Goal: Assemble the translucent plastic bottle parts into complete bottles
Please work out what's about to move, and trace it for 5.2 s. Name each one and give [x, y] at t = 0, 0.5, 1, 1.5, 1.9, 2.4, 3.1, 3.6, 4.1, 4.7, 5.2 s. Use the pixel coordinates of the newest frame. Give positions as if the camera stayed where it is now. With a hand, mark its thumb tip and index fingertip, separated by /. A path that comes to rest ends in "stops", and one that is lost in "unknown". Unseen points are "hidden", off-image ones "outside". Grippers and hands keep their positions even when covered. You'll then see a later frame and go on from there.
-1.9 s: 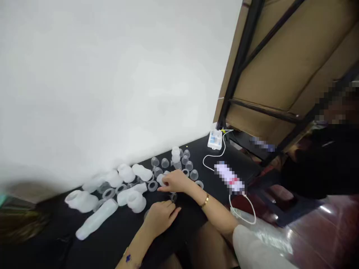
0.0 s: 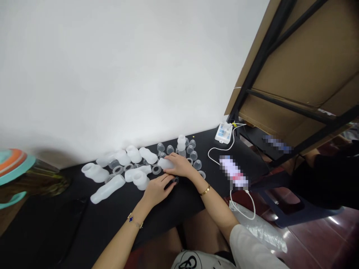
frosted white plastic bottle body: [141, 180] [141, 180] [141, 180] [141, 180] [141, 180] [141, 180] [141, 180] [140, 178] [139, 175] [135, 171] [135, 172]
left hand: [173, 182]/[174, 179] [174, 184]/[175, 183] [173, 183]/[174, 182] [174, 183]/[174, 182] [174, 183]/[174, 183] [175, 186]/[176, 182] [162, 180]/[162, 176] [141, 182]/[134, 166] [144, 175]/[137, 168] [141, 172]/[132, 165] [131, 171]/[117, 165]
right hand: [165, 171]/[163, 159] [163, 170]/[161, 159] [163, 170]/[162, 158] [165, 170]/[160, 155] [164, 171]/[161, 156] [167, 165]/[167, 151] [167, 166]/[165, 152] [166, 168]/[162, 153] [165, 168]/[162, 154] [164, 167]/[162, 154] [166, 158]/[166, 150]

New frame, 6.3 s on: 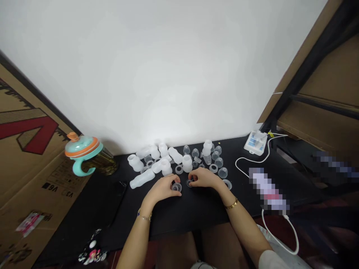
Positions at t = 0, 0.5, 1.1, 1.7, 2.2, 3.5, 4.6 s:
translucent screw collar ring: [177, 188] [175, 180] stops
translucent screw collar ring: [197, 160] [197, 160] [197, 160] [197, 160] [198, 161] [183, 173] [192, 184]
left hand: [181, 194]/[180, 184] [180, 181]/[180, 179] [189, 187]/[192, 186] [195, 193]/[198, 192] [196, 194]/[201, 185] [185, 177]/[182, 168] [194, 190]/[195, 179]
right hand: [191, 185]/[190, 182] [191, 182]/[191, 178] [194, 167]/[196, 172] [199, 159]/[198, 159] [198, 162]/[198, 162] [188, 173]/[187, 174] [203, 166]/[202, 165]

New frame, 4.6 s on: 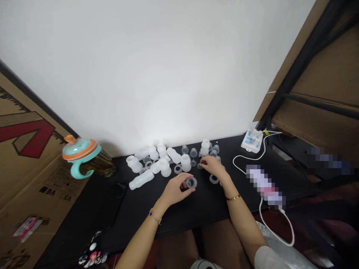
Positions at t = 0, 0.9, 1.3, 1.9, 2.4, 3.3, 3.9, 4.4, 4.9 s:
translucent screw collar ring: [191, 182] [191, 182] [190, 180] [188, 178] [184, 174] stops
clear silicone nipple: [200, 166] [200, 166] [199, 166] [196, 168] [189, 172] [183, 171] stops
left hand: [193, 188]/[194, 178] [193, 188]/[194, 177] [192, 186]/[192, 175] [190, 182]/[189, 172] [186, 178]/[184, 169] [184, 175]/[181, 166] stops
right hand: [201, 165]/[201, 164] [201, 164]/[200, 165] [201, 164]/[199, 165] [197, 167]/[196, 167] [188, 175]/[188, 174] [186, 175]/[187, 168] [187, 174]/[184, 165] stops

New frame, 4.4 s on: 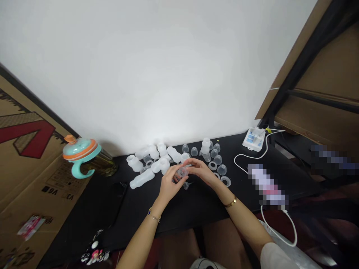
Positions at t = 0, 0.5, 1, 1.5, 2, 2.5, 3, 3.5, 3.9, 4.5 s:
left hand: [186, 176]/[183, 166] [186, 175]/[182, 165] [186, 176]/[182, 167] [182, 173]/[179, 171] stops
right hand: [186, 169]/[184, 165] [187, 171]/[186, 165] [187, 171]/[186, 165] [187, 171]/[188, 165] [186, 175]/[184, 165] [183, 178]/[180, 166] [183, 177]/[180, 166] stops

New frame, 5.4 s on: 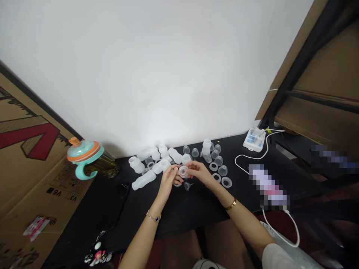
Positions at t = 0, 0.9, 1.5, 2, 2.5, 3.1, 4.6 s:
left hand: [178, 168]/[180, 168] [182, 171]/[183, 170] [183, 172]/[183, 172] [183, 172]/[184, 171] [183, 173]/[184, 171] [182, 176]/[183, 168] [184, 176]/[184, 169]

